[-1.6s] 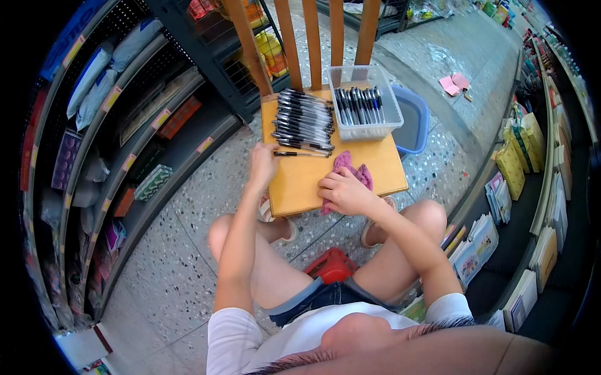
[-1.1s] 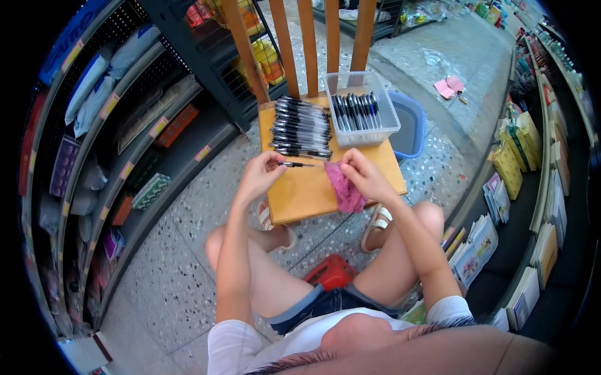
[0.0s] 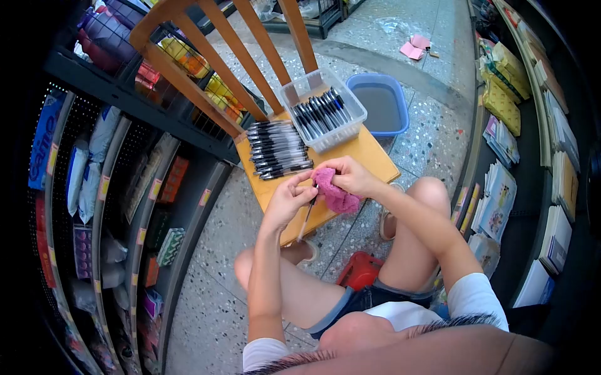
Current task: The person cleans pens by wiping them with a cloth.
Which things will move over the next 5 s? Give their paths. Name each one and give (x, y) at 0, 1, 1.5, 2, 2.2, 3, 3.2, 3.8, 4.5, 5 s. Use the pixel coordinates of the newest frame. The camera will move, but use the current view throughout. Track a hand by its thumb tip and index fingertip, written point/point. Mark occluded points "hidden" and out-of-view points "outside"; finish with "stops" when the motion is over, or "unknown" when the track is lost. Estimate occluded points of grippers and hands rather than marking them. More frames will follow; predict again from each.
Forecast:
pink cloth: (335, 192) (332, 185) (331, 188) (330, 189) (332, 190) (335, 179) (329, 188) (332, 181) (325, 190) (327, 191)
clear pen with black cap: (309, 211) (315, 197) (315, 202) (315, 202) (316, 204) (319, 190) (319, 198) (317, 189) (329, 195) (326, 197)
left hand: (317, 191)/(316, 172) (321, 191)/(307, 163) (318, 189)/(309, 162) (315, 185)/(306, 161) (315, 189)/(311, 164) (320, 188)/(321, 184) (317, 186)/(320, 182) (317, 184)/(319, 180) (303, 177)/(296, 171) (309, 184)/(303, 172)
right hand: (327, 178)/(315, 178) (320, 162)/(312, 164) (317, 169)/(311, 169) (316, 175)/(307, 169) (318, 177)/(309, 172) (324, 156)/(317, 160) (315, 171)/(308, 161) (323, 155)/(314, 162) (316, 171)/(310, 183) (313, 171)/(307, 182)

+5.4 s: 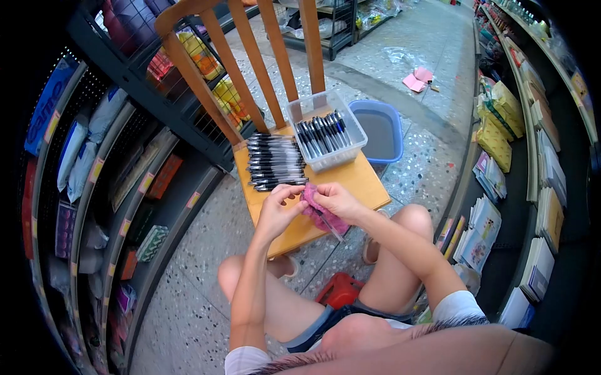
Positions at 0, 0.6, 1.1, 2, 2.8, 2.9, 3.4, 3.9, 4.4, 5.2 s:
clear pen with black cap: (324, 217) (310, 205) (320, 209) (302, 202) (302, 206) (300, 204) (290, 199) (280, 195) (278, 197) (284, 198)
left hand: (306, 203)/(304, 190) (294, 196)/(293, 185) (300, 196)/(297, 191) (285, 190)/(284, 180) (281, 188)/(279, 181) (279, 186)/(278, 179) (270, 183)/(271, 173) (259, 181)/(259, 172) (255, 180)/(249, 175) (261, 180)/(261, 176)
right hand: (310, 193)/(302, 199) (306, 200)/(298, 204) (307, 196)/(301, 203) (308, 206)/(302, 211) (302, 206)/(300, 217) (302, 206)/(299, 217) (305, 209)/(302, 218) (305, 215)/(306, 224) (307, 216)/(312, 223) (310, 222)/(312, 220)

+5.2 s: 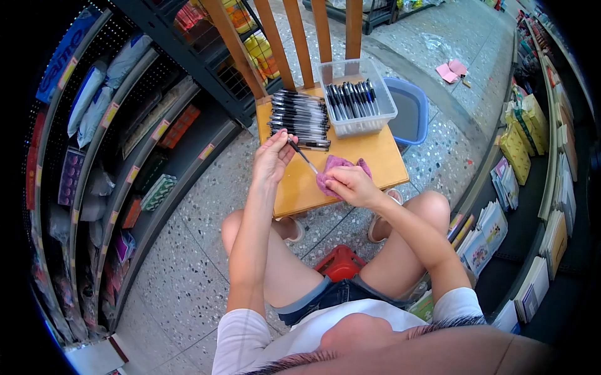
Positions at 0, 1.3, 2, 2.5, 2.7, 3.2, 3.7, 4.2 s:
clear pen with black cap: (303, 157) (293, 150) (324, 117) (370, 82) (375, 84) (367, 97) hidden hidden
left hand: (282, 134)/(283, 130) (269, 128)/(272, 118) (300, 92)/(303, 84) (352, 56)/(354, 54) (361, 60)/(363, 58) (362, 76)/(360, 76) (366, 79)/(364, 79) (356, 69)/(358, 72)
right hand: (328, 184)/(330, 183) (322, 178)/(316, 172) (351, 152)/(345, 147) (389, 112)/(391, 106) (390, 108)/(391, 104) (391, 108)/(392, 103) (393, 108)/(392, 103) (392, 103)/(393, 97)

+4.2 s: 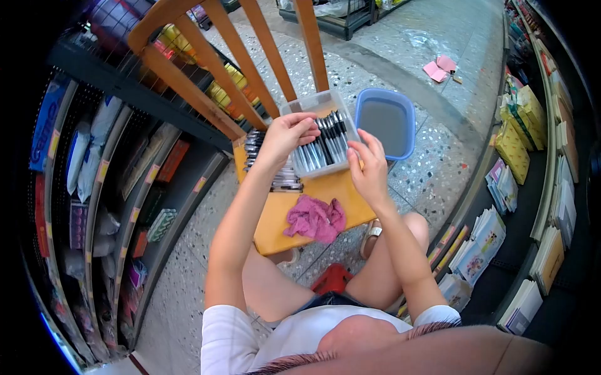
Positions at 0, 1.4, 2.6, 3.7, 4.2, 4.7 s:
clear pen with black cap: (279, 190) (258, 205) (294, 229) (300, 212) (299, 212) (296, 221)
left hand: (310, 118)/(316, 118) (240, 204)/(248, 199) (297, 221)/(303, 220) (299, 220)/(298, 211) (299, 218)/(297, 211) (297, 220)/(302, 216)
right hand: (352, 152)/(353, 144) (269, 218)/(270, 213) (297, 211)/(293, 206) (303, 194)/(300, 191) (305, 195)/(302, 191) (299, 198)/(295, 191)

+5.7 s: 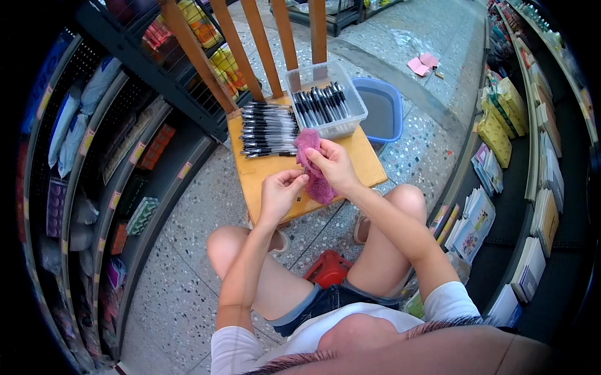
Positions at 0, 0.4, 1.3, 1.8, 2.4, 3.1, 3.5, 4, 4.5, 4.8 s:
pink cloth: (315, 168) (324, 160) (313, 168) (306, 179) (302, 182) (304, 186) stops
clear pen with black cap: (304, 172) (308, 162) (306, 171) (299, 172) (290, 177) (293, 179) (285, 175) (291, 177) (276, 172) (271, 168)
left hand: (305, 177)/(305, 175) (305, 173)/(311, 173) (308, 175)/(307, 175) (275, 152)/(284, 149) (269, 153)/(274, 152) (272, 154)/(276, 153) (264, 152)/(266, 152) (274, 154)/(274, 157) (252, 149)/(259, 146) (245, 147)/(254, 144)
right hand: (309, 149)/(303, 149) (332, 128)/(319, 131) (309, 148)/(301, 154) (297, 167)/(297, 180) (290, 181)/(292, 192) (290, 177)/(293, 192) (291, 180)/(293, 194) (289, 179)/(292, 192) (289, 186)/(295, 198) (291, 186)/(298, 201)

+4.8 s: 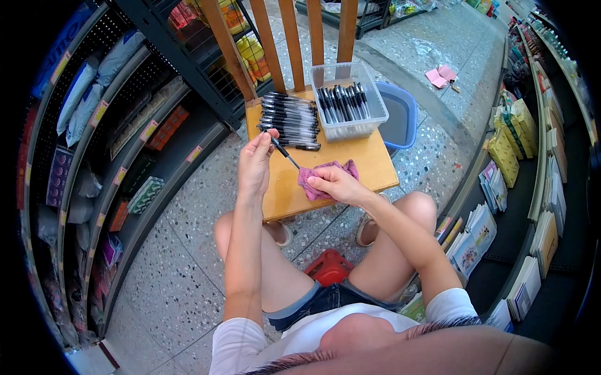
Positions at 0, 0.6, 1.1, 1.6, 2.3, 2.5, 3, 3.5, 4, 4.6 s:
clear pen with black cap: (290, 158) (282, 152) (285, 149) (290, 145) (289, 155) (285, 154) (285, 152) (295, 147) (321, 110) (358, 82)
left hand: (267, 135)/(277, 132) (258, 133)/(269, 128) (263, 134)/(269, 132) (279, 136)/(282, 131) (276, 142)/(282, 135) (272, 140)/(277, 131) (272, 138)/(276, 127) (280, 132)/(275, 119) (300, 83)/(306, 81) (342, 59)/(346, 61)
right hand: (309, 179)/(313, 194) (311, 180)/(318, 194) (316, 171)/(322, 178) (317, 168)/(321, 173) (316, 184)/(323, 187) (316, 186)/(321, 186) (306, 200)/(307, 181) (317, 175)/(314, 164) (340, 146)/(340, 135) (374, 108)/(378, 105)

